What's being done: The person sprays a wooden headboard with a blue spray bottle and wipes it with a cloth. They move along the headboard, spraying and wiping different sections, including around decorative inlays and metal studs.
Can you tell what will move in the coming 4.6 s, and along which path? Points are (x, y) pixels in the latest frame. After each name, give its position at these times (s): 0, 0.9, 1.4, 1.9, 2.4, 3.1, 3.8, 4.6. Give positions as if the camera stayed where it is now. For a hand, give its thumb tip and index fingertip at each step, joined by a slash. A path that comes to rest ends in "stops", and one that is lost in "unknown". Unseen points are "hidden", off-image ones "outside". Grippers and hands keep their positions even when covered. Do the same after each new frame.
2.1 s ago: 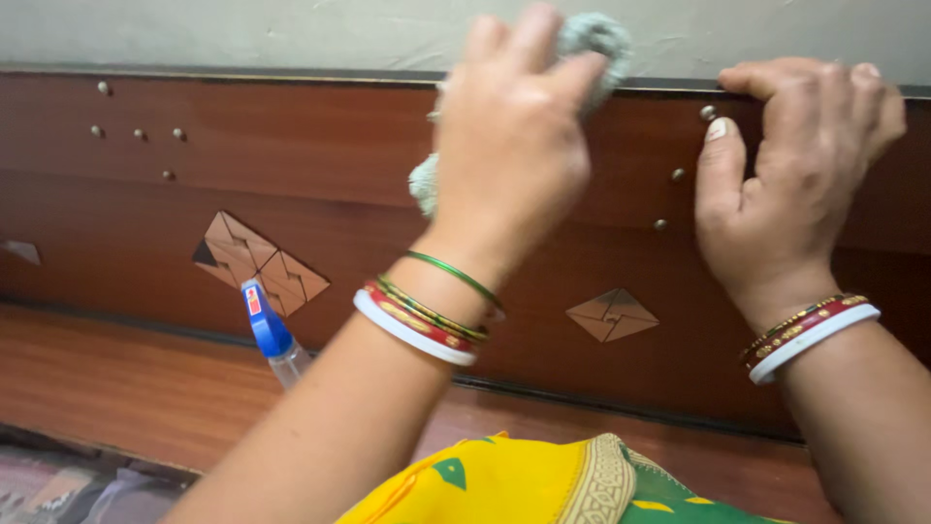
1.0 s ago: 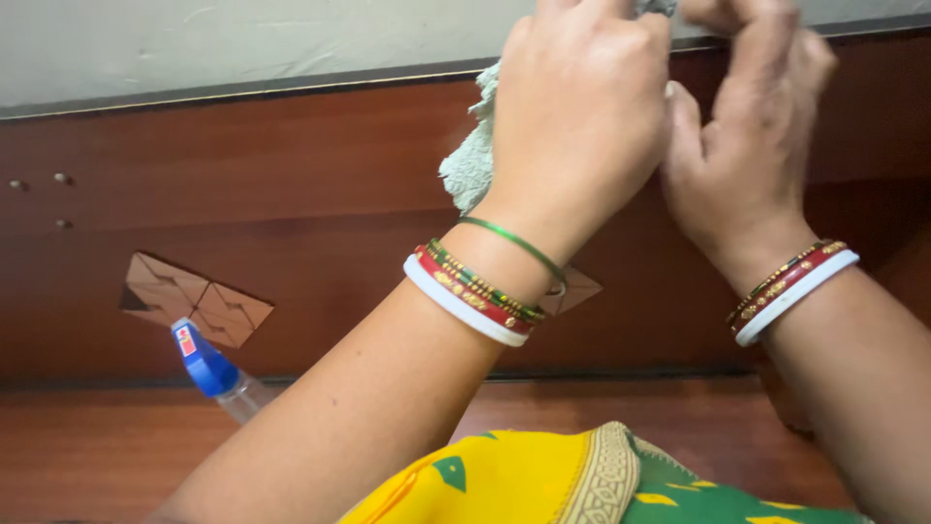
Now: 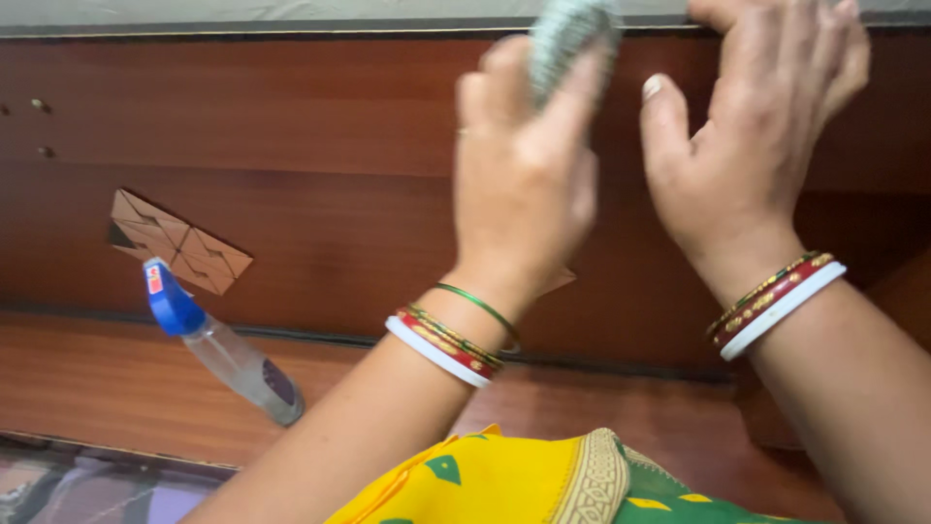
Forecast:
pale green cloth: (564, 44) (524, 123) (282, 138) (569, 94) (536, 83) (566, 76) (539, 165) (543, 163)
left hand: (559, 142)/(591, 45) (528, 191)/(553, 117) (307, 171)/(259, 87) (560, 172)/(593, 103) (545, 154)/(561, 68) (538, 153)/(590, 85) (542, 226)/(559, 142) (525, 226)/(567, 166)
right hand: (677, 117)/(704, 51) (691, 134)/(702, 61) (683, 131)/(701, 59) (686, 138)/(706, 55) stops

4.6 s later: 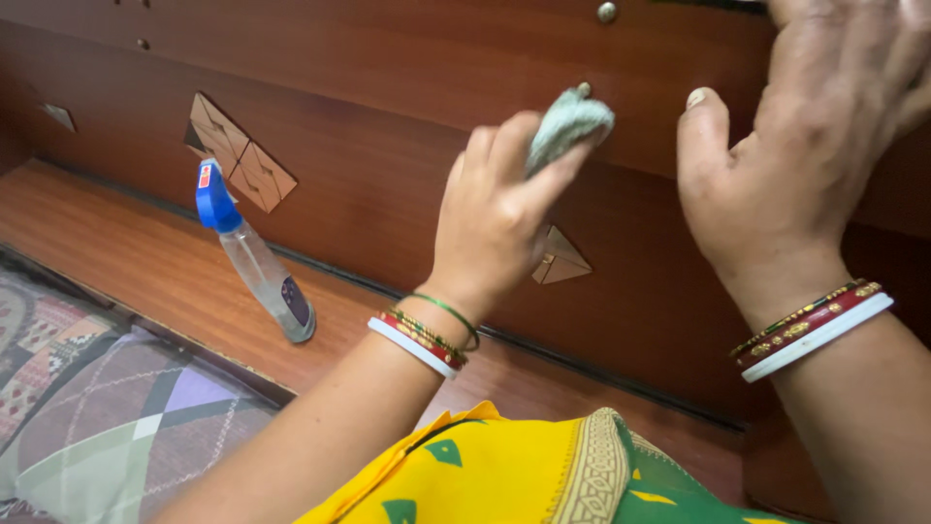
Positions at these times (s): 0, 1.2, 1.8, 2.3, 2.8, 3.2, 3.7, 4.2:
pale green cloth: (564, 128) (367, 28) (401, 29) (210, 47) (328, 80) (238, 72) (481, 96) (373, 32)
left hand: (535, 193)/(586, 135) (364, 81)/outside (408, 103)/outside (202, 58)/outside (323, 128)/(295, 29) (226, 96)/(184, 33) (488, 165)/(497, 72) (379, 118)/outside
right hand: (737, 133)/(787, 36) (746, 132)/(761, 49) (509, 80)/outside (519, 84)/(521, 4) (508, 84)/(522, 3) (511, 71)/outside (520, 56)/(511, 3) (536, 70)/(523, 14)

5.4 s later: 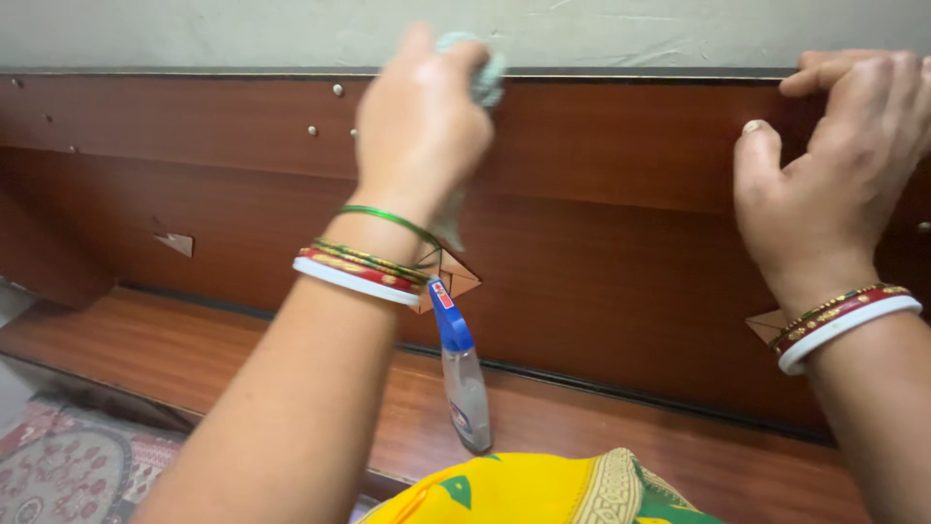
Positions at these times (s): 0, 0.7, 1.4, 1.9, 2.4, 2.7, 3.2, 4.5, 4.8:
pale green cloth: (483, 80) (532, 80) (354, 124) (414, 153) (374, 137) (249, 110) (356, 100) (362, 118) (336, 202)
left hand: (460, 94)/(485, 62) (515, 103)/(540, 64) (318, 93)/(332, 61) (389, 96)/(387, 99) (341, 101)/(358, 56) (232, 101)/(238, 56) (336, 108)/(352, 59) (347, 125)/(347, 63) (319, 152)/(313, 140)
right hand: (790, 161)/(803, 133) (793, 162)/(805, 130) (580, 135)/(591, 62) (595, 150)/(603, 88) (584, 152)/(598, 88) (568, 136)/(582, 86) (517, 132)/(520, 91) (519, 150)/(521, 82) (469, 296)/(489, 215)

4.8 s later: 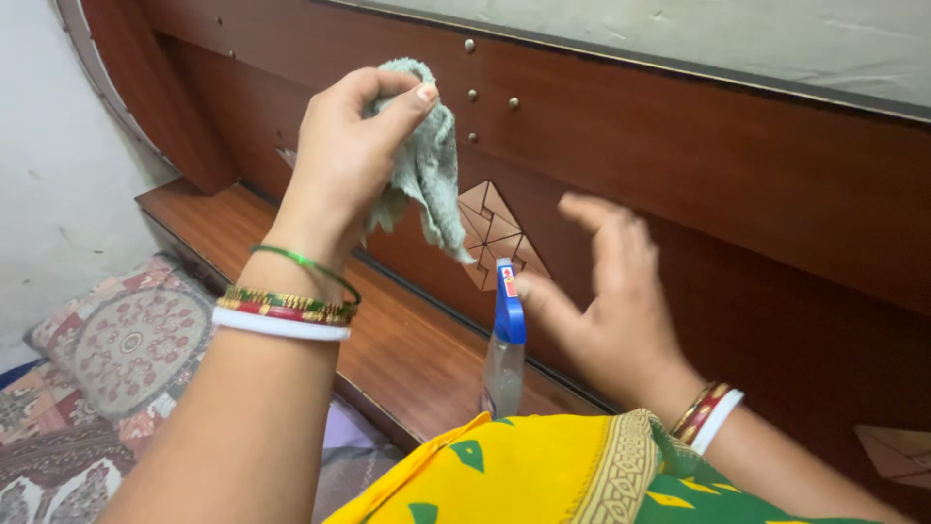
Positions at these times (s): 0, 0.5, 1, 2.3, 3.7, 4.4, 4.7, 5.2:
pale green cloth: (422, 160) (402, 201) (393, 258) (418, 171) (484, 102) (525, 121) (569, 129) (556, 127)
clear spray bottle with blue head: (506, 357) (505, 357) (542, 343) (601, 290) (584, 356) (591, 357) (590, 358) (689, 228)
left hand: (418, 107)/(417, 93) (381, 158)/(371, 112) (372, 161)/(391, 191) (390, 137)/(384, 117) (459, 82)/(454, 39) (502, 124)/(525, 70) (536, 134)/(561, 73) (536, 131)/(562, 76)
right hand: (524, 291)/(571, 213) (479, 350)/(506, 294) (508, 314)/(521, 293) (558, 239)/(562, 222) (553, 331)/(562, 301) (556, 333)/(566, 308) (556, 335)/(563, 308) (651, 181)/(687, 89)

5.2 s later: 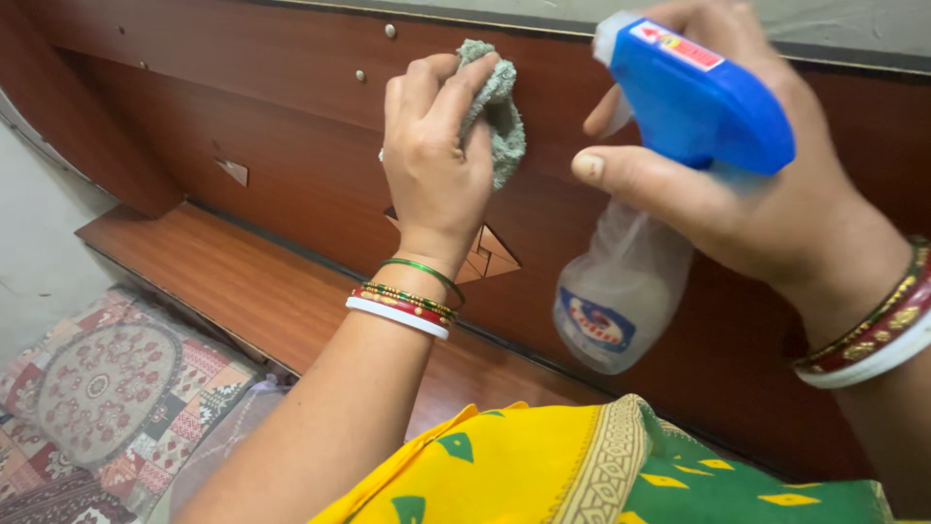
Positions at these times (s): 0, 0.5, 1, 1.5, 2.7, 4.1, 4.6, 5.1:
pale green cloth: (495, 114) (456, 63) (593, 39) (361, 52) (359, 168) (342, 65) (283, 71) outside
clear spray bottle with blue head: (643, 218) (649, 220) (630, 214) (627, 221) (543, 266) (596, 198) (585, 195) (595, 204)
left hand: (474, 120)/(492, 56) (428, 57)/outside (563, 42)/(578, 8) outside (336, 142)/(323, 113) (305, 34)/outside (388, 1)/(378, 2) outside
right hand: (595, 172)/(623, 63) (596, 172)/(623, 131) (601, 162)/(624, 122) (590, 166)/(622, 152) (482, 216)/(515, 199) (563, 154)/(585, 134) (559, 149)/(582, 135) (551, 155)/(581, 127)

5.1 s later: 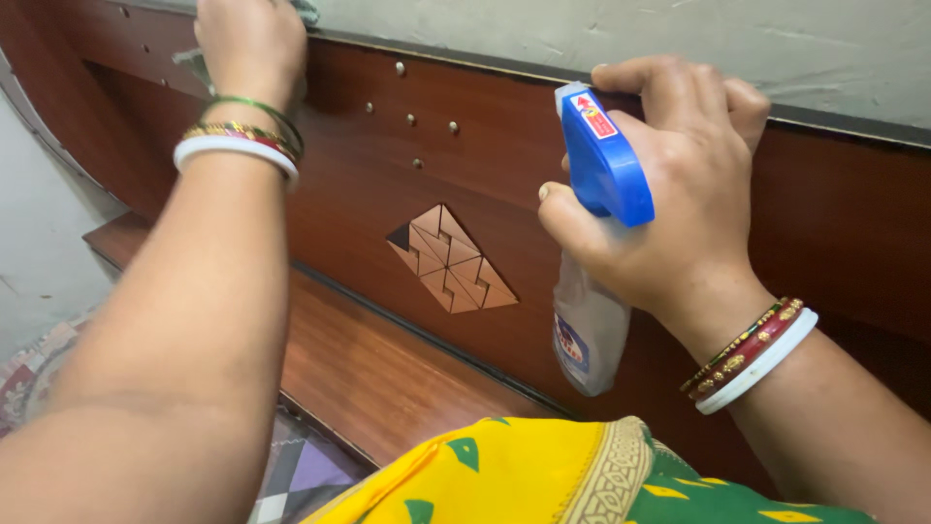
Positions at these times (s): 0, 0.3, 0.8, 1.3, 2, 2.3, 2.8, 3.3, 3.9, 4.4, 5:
pale green cloth: (298, 29) (359, 73) (313, 112) (467, 133) (455, 116) (413, 130) (375, 94) (217, 87) (297, 78) (402, 114) (370, 149)
clear spray bottle with blue head: (598, 255) (595, 257) (594, 254) (596, 251) (594, 250) (592, 253) (581, 244) (578, 240) (566, 252) (607, 282) (620, 290)
left hand: (270, 15)/outside (369, 109)/(350, 49) (310, 125)/(291, 80) (461, 189)/(465, 112) (497, 174)/(521, 105) (412, 188)/(434, 129) (426, 125)/(448, 47) (283, 53)/(297, 18) (388, 54)/(414, 36) (464, 151)/(479, 67) (402, 185)/(368, 119)
right hand: (554, 203)/(586, 177) (553, 198)/(583, 169) (556, 198)/(588, 181) (560, 201)/(592, 185) (561, 201)/(589, 171) (560, 201)/(589, 183) (564, 190)/(590, 179) (555, 194)/(580, 183) (537, 201)/(563, 180) (563, 230)/(588, 199) (568, 238)/(599, 203)

